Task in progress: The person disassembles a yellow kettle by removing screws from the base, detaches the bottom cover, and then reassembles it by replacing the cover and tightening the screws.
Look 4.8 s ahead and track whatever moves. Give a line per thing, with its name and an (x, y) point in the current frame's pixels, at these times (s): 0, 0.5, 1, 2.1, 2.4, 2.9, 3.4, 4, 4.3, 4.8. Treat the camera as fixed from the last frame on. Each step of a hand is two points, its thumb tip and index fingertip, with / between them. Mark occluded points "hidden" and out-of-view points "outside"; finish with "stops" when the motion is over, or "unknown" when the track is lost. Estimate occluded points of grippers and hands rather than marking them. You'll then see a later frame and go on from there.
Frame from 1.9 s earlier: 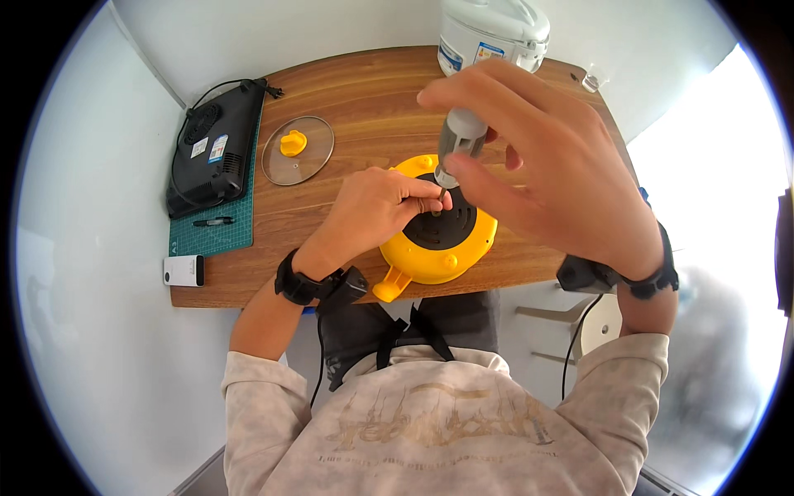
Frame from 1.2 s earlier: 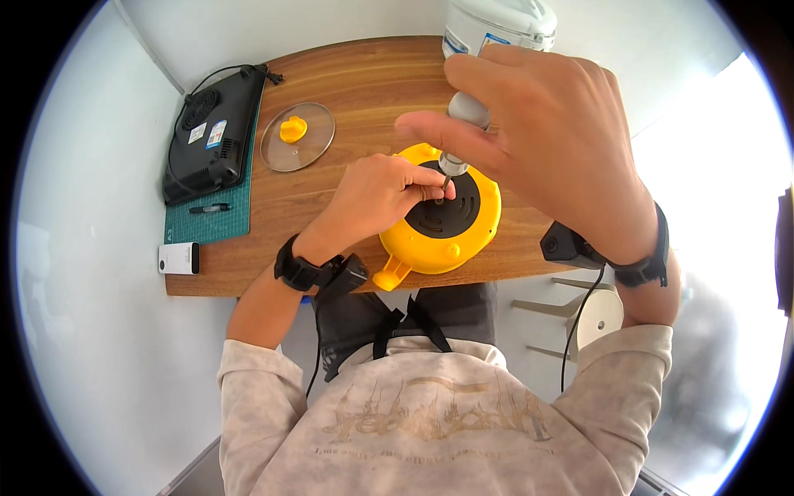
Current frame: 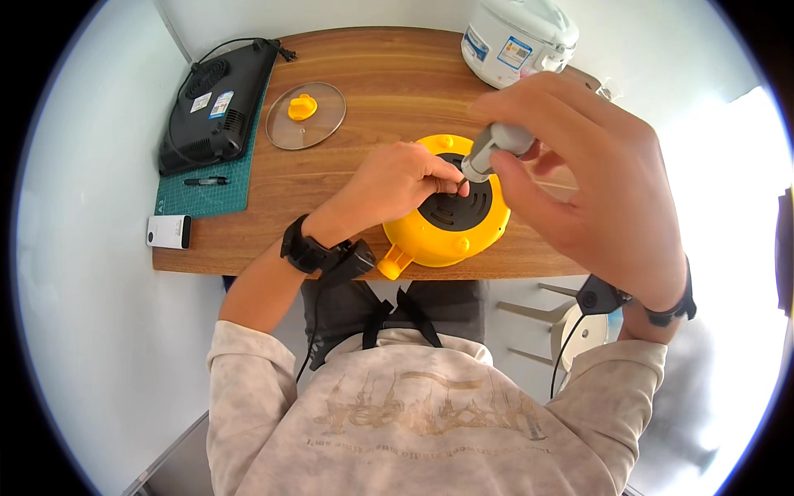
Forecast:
grey and white screwdriver: (489, 153) (493, 141) (507, 148) (495, 138) (506, 138) (487, 133) (507, 135) (500, 143) stops
left hand: (456, 186)/(461, 187) (468, 195)/(462, 162) (470, 177)/(476, 162) (476, 186)/(480, 175) (474, 186)/(482, 179) (467, 180)/(471, 182) (469, 180)/(480, 184) (468, 189)/(468, 188) (463, 191)/(475, 181) (469, 189)/(481, 180)
right hand: (492, 163)/(502, 119) (442, 127)/(534, 118) (485, 128)/(505, 97) (495, 152)/(503, 107) (516, 130)/(534, 103) (500, 140)/(498, 103) (534, 123)/(532, 89) (490, 122)/(526, 107) (488, 153)/(486, 110) (494, 150)/(488, 113)

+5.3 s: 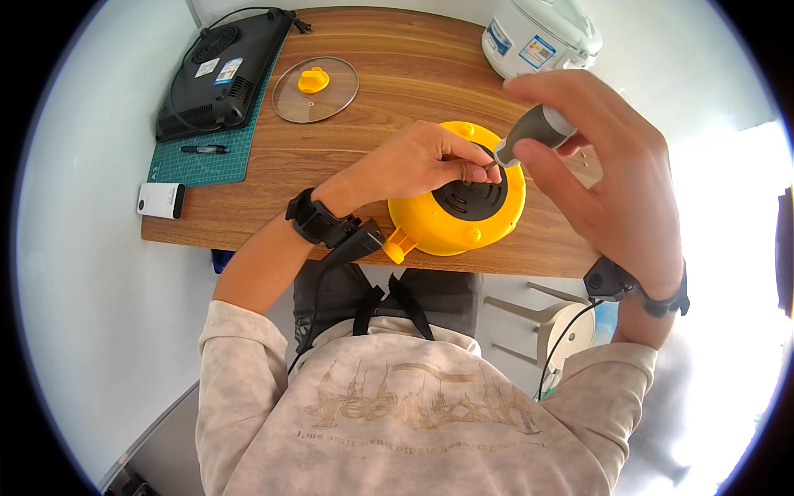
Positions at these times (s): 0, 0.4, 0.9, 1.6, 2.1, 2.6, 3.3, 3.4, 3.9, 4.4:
grey and white screwdriver: (526, 136) (524, 134) (530, 144) (528, 132) (523, 142) (524, 138) (528, 153) (529, 141) stops
right hand: (541, 139)/(522, 102) (547, 129)/(555, 102) (532, 126)/(548, 96) (559, 124)/(544, 88) (516, 109)/(563, 108) (542, 132)/(570, 112) (523, 145)/(547, 104) (536, 168)/(544, 103) (514, 132)/(569, 109) (534, 151)/(545, 107)

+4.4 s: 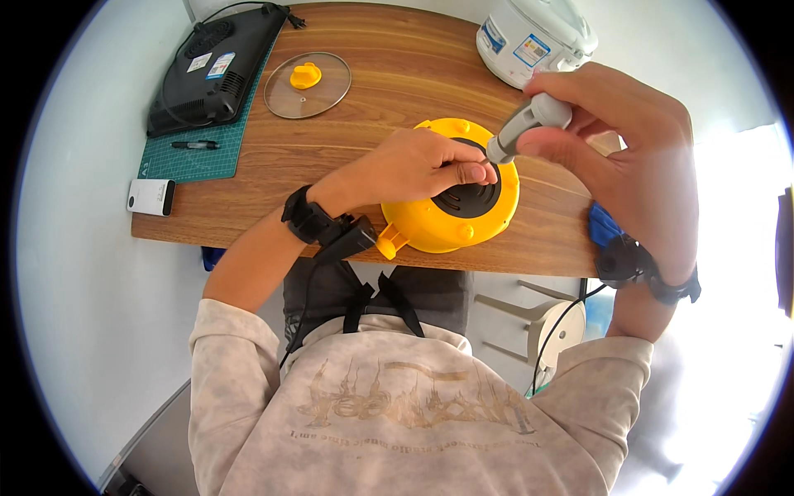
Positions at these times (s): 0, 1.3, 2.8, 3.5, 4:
grey and white screwdriver: (519, 130) (533, 135) (520, 126) (507, 108) (499, 119)
left hand: (485, 176)/(483, 181) (473, 167)/(474, 171) (468, 164)/(476, 166) (463, 166)/(479, 163) (466, 167)/(468, 163)
right hand: (529, 143)/(539, 100) (536, 121)/(542, 95) (523, 88)/(566, 104) (519, 103)/(535, 73) (490, 108)/(528, 79)

